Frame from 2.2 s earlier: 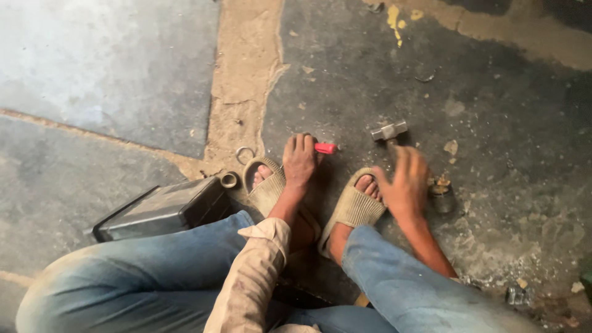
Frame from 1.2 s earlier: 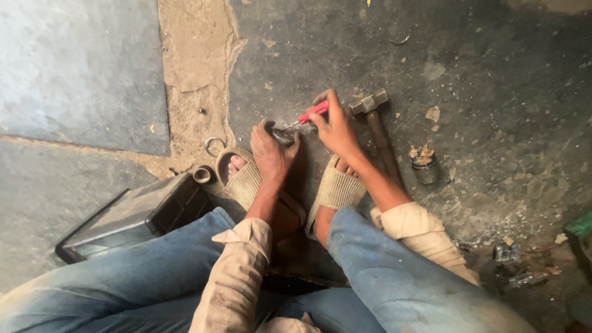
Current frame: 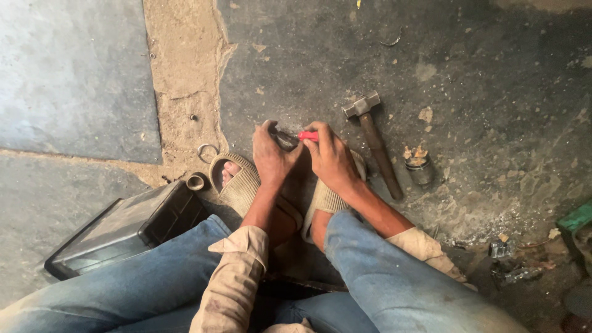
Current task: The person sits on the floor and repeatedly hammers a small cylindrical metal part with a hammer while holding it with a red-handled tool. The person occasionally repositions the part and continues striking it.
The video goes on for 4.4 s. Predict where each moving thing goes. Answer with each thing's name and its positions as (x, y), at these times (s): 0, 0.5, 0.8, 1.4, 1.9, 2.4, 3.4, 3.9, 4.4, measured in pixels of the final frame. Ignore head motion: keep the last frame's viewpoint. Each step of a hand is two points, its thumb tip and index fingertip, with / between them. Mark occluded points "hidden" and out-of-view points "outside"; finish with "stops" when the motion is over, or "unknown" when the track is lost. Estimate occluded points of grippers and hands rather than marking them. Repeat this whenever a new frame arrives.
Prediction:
wooden-handled hammer: (374, 142) (374, 142) (370, 127) (326, 162) (345, 143) (371, 147) stops
red-handled screwdriver: (303, 135) (294, 142) (297, 139) (299, 135) (295, 138) (296, 138) (303, 129) (299, 130) (292, 128)
left hand: (300, 141)/(273, 121) (298, 143)/(295, 128) (301, 137)/(297, 127) (302, 137)/(300, 120) (304, 133)/(296, 122) (301, 135)/(296, 123) (301, 136)/(272, 113) (302, 137)/(270, 113) (293, 137)/(277, 110)
right hand: (306, 141)/(311, 127) (294, 148)/(301, 120) (360, 129)/(383, 115) (328, 166)/(339, 146) (342, 149)/(356, 135) (300, 167)/(303, 135) (308, 133)/(315, 118) (302, 133)/(309, 119) (293, 131)/(297, 116)

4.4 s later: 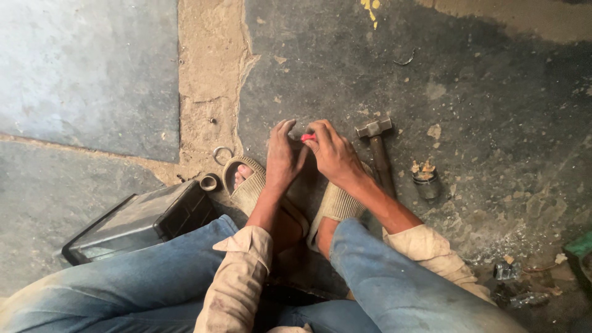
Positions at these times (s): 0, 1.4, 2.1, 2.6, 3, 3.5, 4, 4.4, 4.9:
wooden-handled hammer: (381, 160) (382, 147) (367, 178) (338, 161) (385, 141) (390, 157) stops
red-handled screwdriver: (306, 138) (309, 141) (308, 137) (307, 136) (309, 136) (321, 127) (382, 113) (396, 156) (420, 235)
cylindrical metal part with holed round end: (296, 144) hidden hidden hidden hidden (298, 141) (303, 128) (320, 156) (361, 224)
left hand: (305, 147)/(292, 120) (311, 138)/(306, 116) (306, 135)/(302, 108) (308, 136)/(301, 110) (316, 132)/(303, 107) (313, 134)/(284, 118) (312, 136)/(289, 111) (333, 167)/(307, 134) (367, 235)/(363, 203)
right hand: (307, 141)/(312, 127) (373, 149)/(386, 138) (337, 170)/(348, 162) (342, 167)/(357, 156) (370, 148)/(390, 128) (333, 123)/(332, 114) (402, 103)/(408, 95) outside (386, 232)/(389, 214)

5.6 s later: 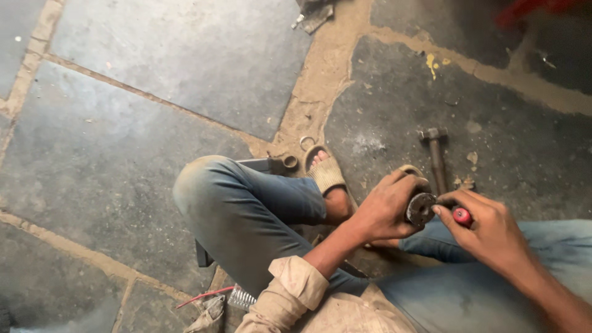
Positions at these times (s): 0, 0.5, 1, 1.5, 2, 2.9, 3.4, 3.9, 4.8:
red-handled screwdriver: (461, 216) (484, 208) (465, 193) (463, 194) (564, 161) (396, 191) (402, 190) (399, 199) (405, 193)
cylindrical metal part with holed round end: (420, 208) (409, 205) (390, 186) (382, 181) (378, 176) (365, 198) (369, 204) (369, 208) (369, 194)
left hand: (420, 221)/(425, 182) (415, 217)/(416, 182) (407, 193)/(395, 165) (400, 191)/(384, 158) (392, 186)/(372, 155) (375, 207)/(360, 177) (377, 216)/(365, 184) (377, 223)/(367, 192) (384, 211)/(362, 178)
right hand: (438, 211)/(442, 200) (458, 199)/(467, 189) (476, 208)/(484, 186) (476, 212)/(481, 188) (587, 170)/(586, 157) (372, 196)/(374, 176) (384, 193)/(380, 181) (387, 200)/(381, 191) (387, 193)/(387, 186)

